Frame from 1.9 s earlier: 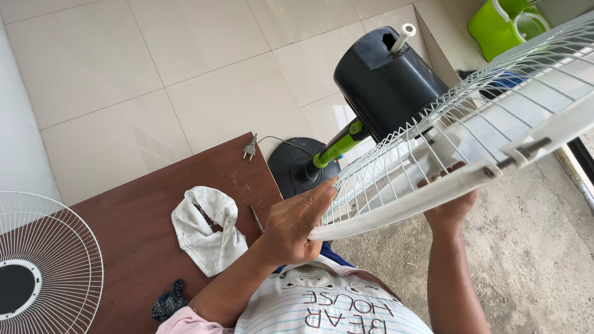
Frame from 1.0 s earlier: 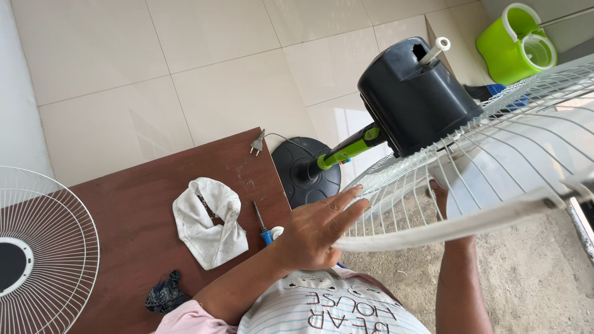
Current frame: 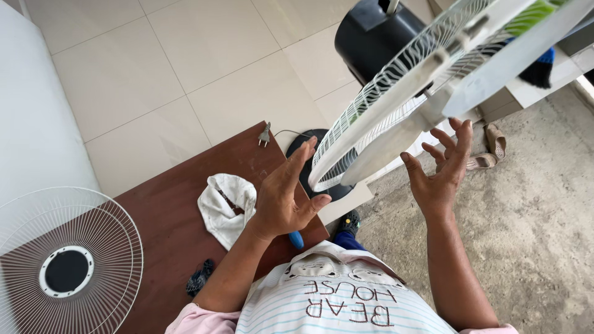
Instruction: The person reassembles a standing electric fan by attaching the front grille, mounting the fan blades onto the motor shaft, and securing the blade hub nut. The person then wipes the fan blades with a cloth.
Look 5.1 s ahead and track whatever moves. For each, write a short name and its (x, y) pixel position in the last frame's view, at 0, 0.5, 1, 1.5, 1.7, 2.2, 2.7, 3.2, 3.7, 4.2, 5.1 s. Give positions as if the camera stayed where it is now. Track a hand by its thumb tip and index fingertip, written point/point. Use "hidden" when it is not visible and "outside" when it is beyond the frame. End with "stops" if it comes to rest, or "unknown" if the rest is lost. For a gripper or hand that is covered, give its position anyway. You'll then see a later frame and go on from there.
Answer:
translucent three-blade fan propeller: (441, 104) (441, 104) (441, 104) (441, 104) (441, 104) (441, 104) (441, 104) (437, 88) (436, 95) (432, 100) (427, 95)
white blade hub nut: (307, 215) (307, 215) (307, 215) (307, 215) (322, 209) (332, 214) (427, 160) (464, 122) (453, 112) (448, 116) (441, 113)
left hand: (330, 195)/(305, 142) (317, 222)/(303, 192) (331, 243)/(330, 226) (338, 246)/(333, 236) (334, 247)/(330, 236) (333, 245)/(328, 229) (409, 214)/(418, 205) (444, 169)/(448, 158) (445, 154)/(449, 146) (443, 153)/(447, 147) (444, 158)/(449, 153)
right hand: (403, 154)/(467, 124) (367, 224)/(372, 213) (357, 256)/(350, 248) (351, 234)/(340, 221) (345, 232)/(332, 216) (363, 229)/(357, 219) (471, 183)/(480, 170) (516, 147)/(538, 133) (503, 128)/(532, 115) (496, 127)/(522, 114) (489, 131)/(512, 120)

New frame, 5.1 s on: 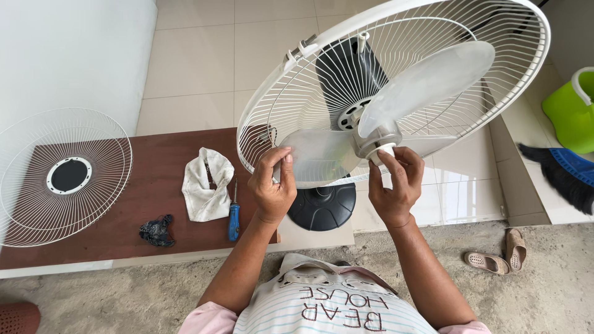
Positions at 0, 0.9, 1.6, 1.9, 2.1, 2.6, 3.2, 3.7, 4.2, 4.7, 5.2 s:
white blade hub nut: (382, 154) (401, 169) (382, 159) (382, 155) (382, 154) (381, 153) (376, 154) stops
right hand: (372, 162)/(381, 152) (398, 183)/(419, 170) (373, 166)/(390, 156) (372, 161)/(390, 150) (371, 160)/(381, 151) (372, 162)/(392, 152) (365, 161)/(383, 147) (361, 162)/(378, 148) (361, 164)/(379, 151) (364, 166)/(375, 154) (367, 167)/(365, 159)

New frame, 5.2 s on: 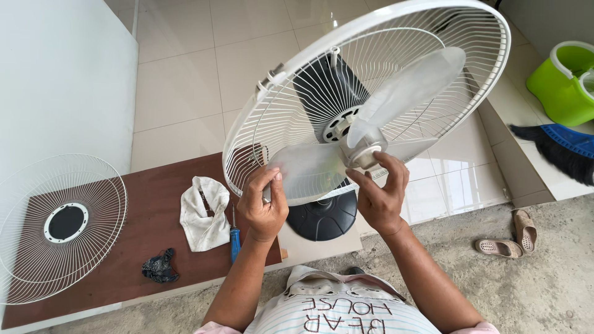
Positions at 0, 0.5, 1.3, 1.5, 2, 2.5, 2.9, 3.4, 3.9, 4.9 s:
translucent three-blade fan propeller: (365, 142) (362, 145) (362, 147) (367, 146) (367, 142) (336, 131) (362, 145) (357, 144) (352, 145) (358, 142)
left hand: (276, 173)/(271, 169) (274, 174)/(268, 171) (299, 135)/(318, 122) (310, 141)/(320, 127) (349, 152)/(340, 126) (404, 136)/(433, 100) (304, 168)/(309, 155) (307, 143)/(291, 116) (326, 121)/(344, 91) (274, 160)/(263, 142)
right hand: (362, 173)/(358, 165) (355, 170)/(371, 154) (355, 169)/(365, 155) (358, 166)/(377, 156) (358, 163)/(378, 156) (352, 171)/(363, 157) (353, 168)/(377, 157) (354, 163)/(370, 154) (347, 169)/(358, 158) (353, 161)/(370, 154)

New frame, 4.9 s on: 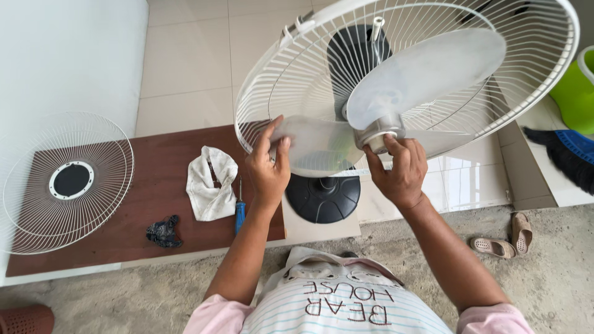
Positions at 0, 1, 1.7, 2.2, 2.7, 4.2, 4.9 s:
left hand: (287, 137)/(278, 116) (299, 102)/(302, 82) (285, 141)/(267, 117) (282, 127)/(274, 109) (289, 120)/(286, 101) (286, 121)/(284, 106) (251, 142)/(247, 130)

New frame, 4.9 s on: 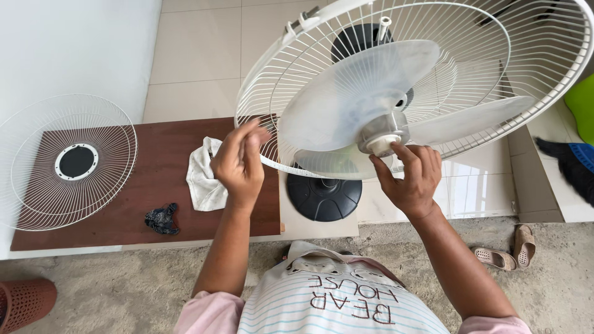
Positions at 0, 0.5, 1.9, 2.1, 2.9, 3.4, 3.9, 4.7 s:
white blade hub nut: (383, 145) (406, 153) (427, 144) stops
white cleaning cloth: (205, 176) (205, 176) (205, 176) (210, 170) (252, 162) (354, 202) (381, 183) (435, 158)
standing fan with white rear grille: (394, 97) (395, 97) (402, 102) (402, 102) (402, 102) (402, 102) (408, 88) (407, 85)
left hand: (256, 134)/(253, 121) (279, 143)/(273, 126) (242, 207)/(234, 204) (231, 198)/(217, 178) (243, 173)/(240, 165) (339, 215)/(335, 198) (303, 151)/(296, 136) (298, 150)/(287, 135)
right hand: (375, 154)/(394, 144) (388, 153)/(409, 137) (306, 205)/(293, 201) (304, 212)/(288, 207) (317, 220)/(308, 207) (358, 217)/(354, 202) (390, 199)/(375, 185) (435, 172)/(433, 151)

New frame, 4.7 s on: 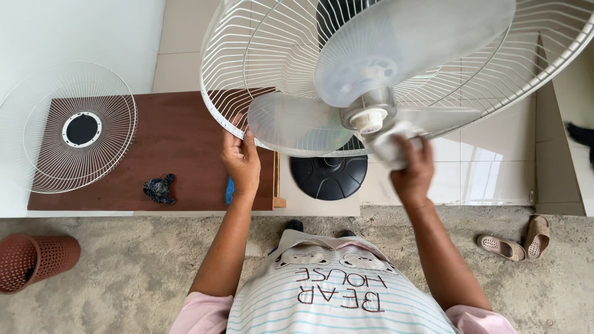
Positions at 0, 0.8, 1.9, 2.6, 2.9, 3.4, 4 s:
white cleaning cloth: (394, 142) (342, 186) (340, 183) (343, 183) (344, 192) (269, 177) (229, 106)
standing fan with white rear grille: (362, 60) (357, 84) (358, 85) (359, 88) (352, 90) (339, 93) (338, 85)
left hand: (250, 129)/(238, 113) (285, 155)/(276, 138) (289, 157)/(276, 143) (229, 132)/(222, 116) (222, 123)/(214, 106) (211, 104)/(203, 85) (211, 97)/(202, 72)
right hand: (402, 156)/(398, 134) (351, 167)/(352, 156) (349, 166)/(354, 158) (353, 164)/(356, 159) (345, 179)/(350, 169) (287, 172)/(266, 136) (248, 88)/(227, 47)

